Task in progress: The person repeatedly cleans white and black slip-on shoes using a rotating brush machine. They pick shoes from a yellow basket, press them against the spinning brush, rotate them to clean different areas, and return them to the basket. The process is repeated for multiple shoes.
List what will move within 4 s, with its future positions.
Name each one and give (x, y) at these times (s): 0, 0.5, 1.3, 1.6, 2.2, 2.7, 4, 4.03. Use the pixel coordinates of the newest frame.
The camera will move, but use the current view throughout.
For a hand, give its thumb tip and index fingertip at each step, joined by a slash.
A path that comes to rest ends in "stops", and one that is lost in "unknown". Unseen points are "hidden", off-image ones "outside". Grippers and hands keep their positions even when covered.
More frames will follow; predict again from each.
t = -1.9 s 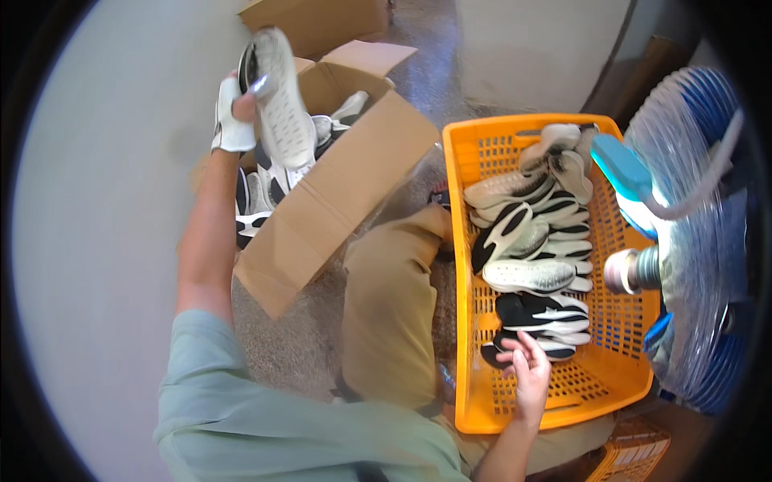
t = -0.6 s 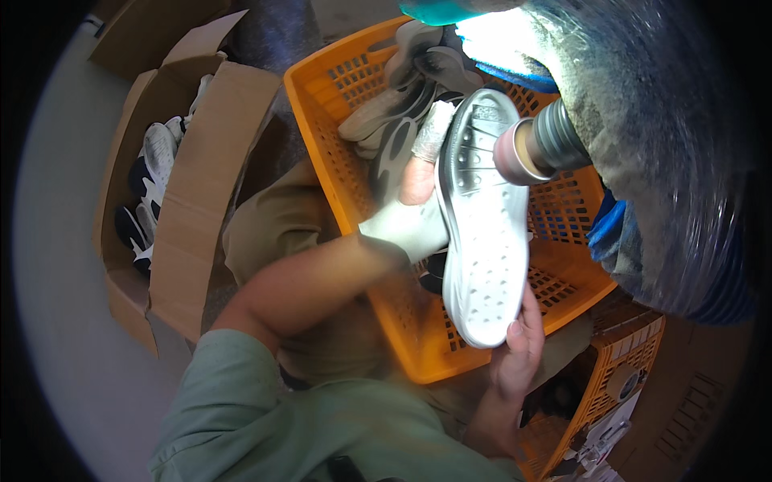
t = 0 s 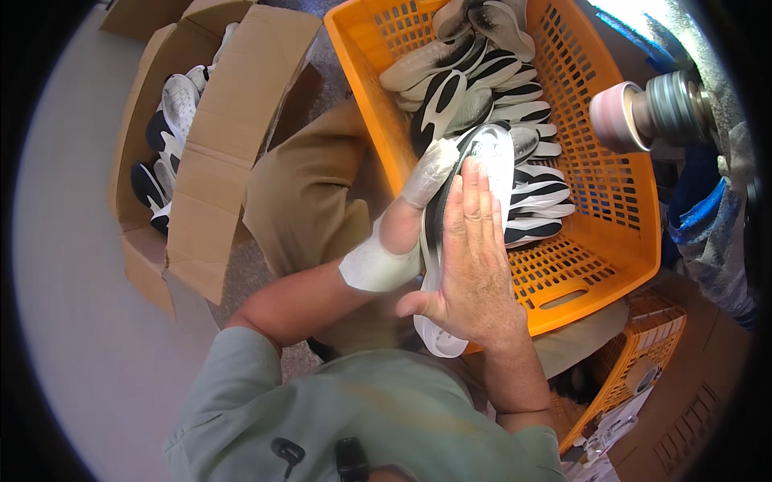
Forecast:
white and black shoe sole: (464, 235) (467, 233) (467, 219) (468, 224) (464, 221) (490, 191) (610, 193) (611, 191)
left hand: (429, 163)/(471, 147) (433, 163)/(476, 145) (424, 144)/(475, 139) (424, 131)/(491, 139) (421, 125)/(491, 134) (436, 74)/(507, 88) (557, 76)/(616, 110) (556, 74)/(614, 108)
right hand: (390, 313)/(460, 177) (393, 309)/(461, 171) (388, 353)/(438, 218) (378, 377)/(418, 264) unknown

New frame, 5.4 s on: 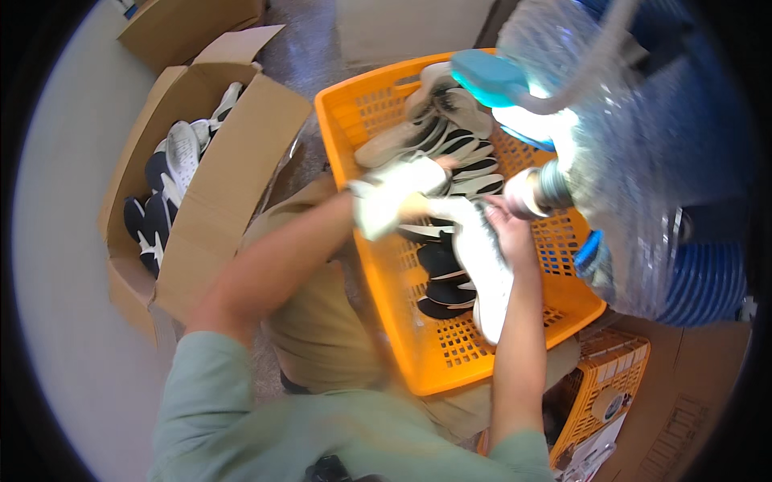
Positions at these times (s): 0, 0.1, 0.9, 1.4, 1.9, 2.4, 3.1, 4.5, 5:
white and black shoe sole: (482, 259) (468, 293) (484, 229) (535, 256) (532, 260) (544, 265) (518, 271) (525, 257) (506, 245)
left hand: (448, 202)/(447, 170) (488, 218)/(494, 201) (440, 115)/(484, 126) (496, 154)/(545, 177) (497, 152)/(546, 182) (499, 164)/(556, 182) (484, 167)/(544, 192) (504, 182)/(519, 152) (506, 181)/(521, 158)
right hand: (491, 209)/(485, 197) (486, 250)/(493, 219) (530, 283)/(527, 252) (546, 234)/(536, 201) (551, 248)/(543, 215) (555, 228)/(547, 193) (566, 285)/(568, 257) (545, 337)/(566, 312) (512, 340)/(541, 290)

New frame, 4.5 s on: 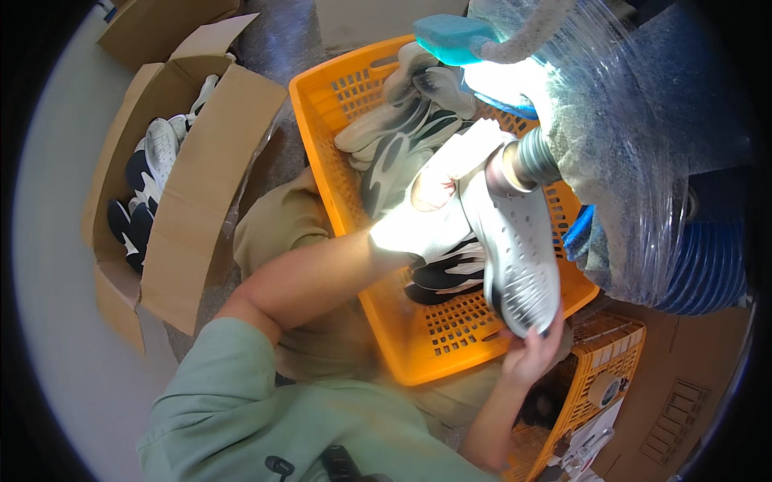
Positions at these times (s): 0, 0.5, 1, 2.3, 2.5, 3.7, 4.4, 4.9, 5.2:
white and black shoe sole: (513, 239) (492, 227) (495, 172) (487, 257) (489, 239) (136, 158) stops
white and black shoe sole: (382, 171) (382, 171) (382, 171) (382, 171) (389, 177) (423, 209) (486, 215) (473, 208) (513, 234)
left hand: (485, 157)/(501, 126) (487, 156)/(503, 132) (483, 103)/(494, 92) (445, 132)/(505, 147) (442, 117)/(488, 128) (423, 100)/(438, 107) (437, 103)/(481, 110) (418, 86)/(466, 102) (461, 118)/(531, 152)
right hand: (537, 323)/(558, 296) (501, 328)/(531, 274) (531, 245)/(534, 202) (521, 373)/(533, 321) (522, 351)/(526, 299) (439, 212)/(439, 206) (530, 279)/(530, 257) (525, 257)/(517, 220) (537, 235)/(536, 196)

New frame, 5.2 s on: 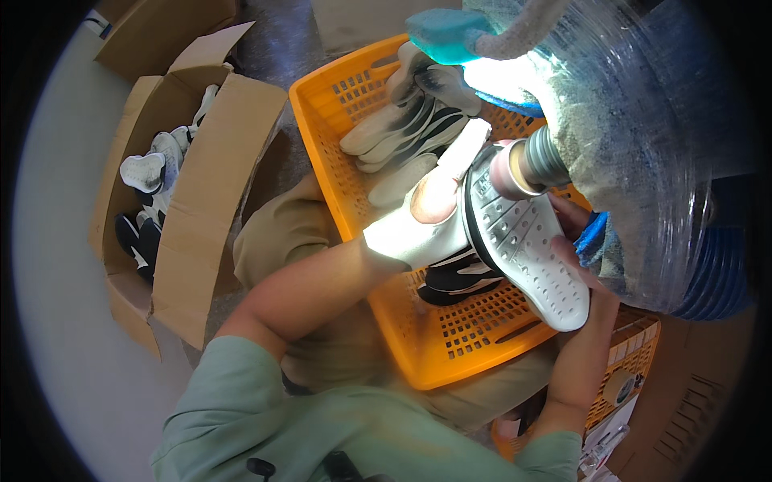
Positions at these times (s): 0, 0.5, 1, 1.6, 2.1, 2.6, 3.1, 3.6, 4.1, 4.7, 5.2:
white and black shoe sole: (523, 241) (520, 243) (528, 245) (543, 256) (533, 250) (507, 190) (546, 238) (508, 238) (500, 156) (452, 134) (501, 257)
left hand: (466, 117)/(541, 150) (470, 132)/(533, 148) (484, 152)/(527, 138) (484, 141)/(556, 153) (475, 157)/(507, 147) (466, 159)/(483, 139) (483, 138)/(509, 134) (494, 154)/(516, 141) (471, 96)/(480, 86) (461, 114)/(464, 106) (438, 125)/(500, 135)
right hand: (551, 235)/(549, 194) (547, 228)/(549, 187) (570, 240)/(577, 200) (559, 256)/(572, 225) (545, 226)/(544, 202) (549, 148)/(546, 131) (597, 273)/(607, 254) (495, 338)/(532, 278) (526, 226)/(523, 188) (494, 217)/(506, 182) (501, 374)/(535, 316)

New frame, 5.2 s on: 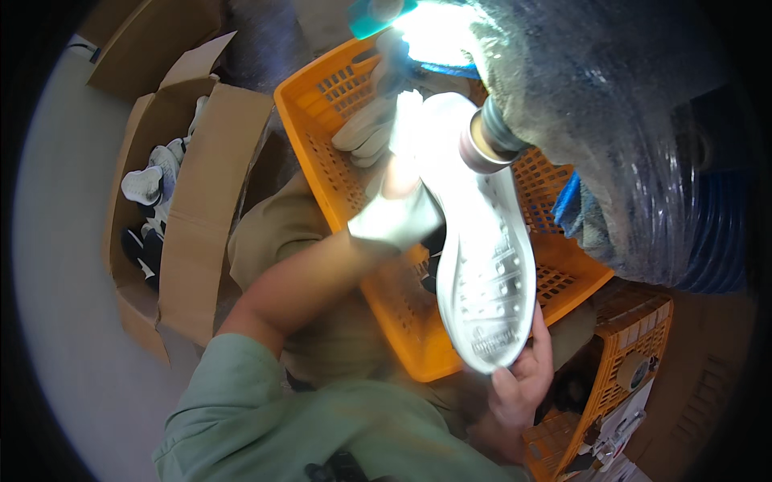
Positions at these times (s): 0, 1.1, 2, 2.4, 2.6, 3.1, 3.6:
white and black shoe sole: (480, 235) (450, 192) (143, 228) stops
white and black shoe sole: hidden hidden (422, 169) (456, 239) (447, 194) (471, 176) (489, 201)
left hand: (404, 107)/(471, 110) (426, 107)/(456, 114) (357, 66)/(382, 80) (456, 164)/(465, 144) (413, 103)/(421, 101) (394, 74)/(442, 66) (433, 101)/(493, 112)
right hand: (496, 361)/(532, 298) (430, 294)/(490, 239) (426, 165)/(438, 162) (493, 205)/(494, 183) (489, 257)/(497, 225) (548, 255)/(544, 226) (549, 197)/(540, 154)

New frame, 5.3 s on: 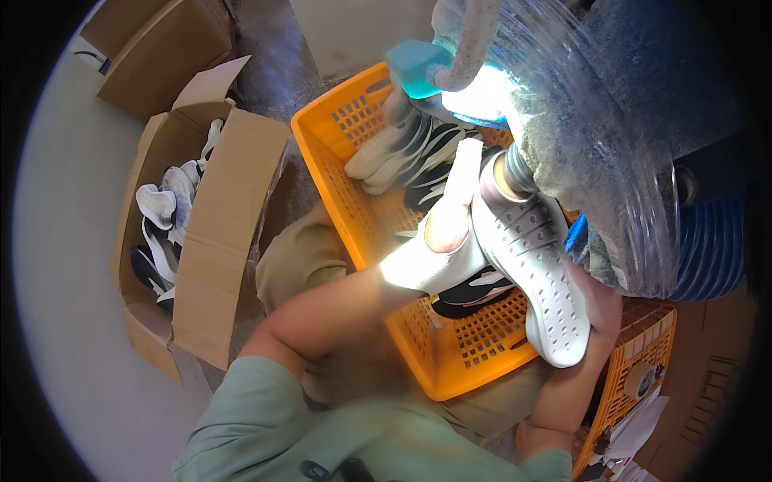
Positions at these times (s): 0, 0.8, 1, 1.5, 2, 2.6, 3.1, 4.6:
white and black shoe sole: (531, 259) (483, 237) (492, 203) (532, 224) (501, 247) (491, 169) (446, 145) (451, 148)
left hand: (452, 144)/(548, 167) (440, 175)/(463, 173) (465, 166)/(474, 141) (466, 153)/(498, 145) (495, 174)/(508, 153) (462, 112)/(463, 96) (425, 113)/(431, 107) (403, 97)/(431, 95)

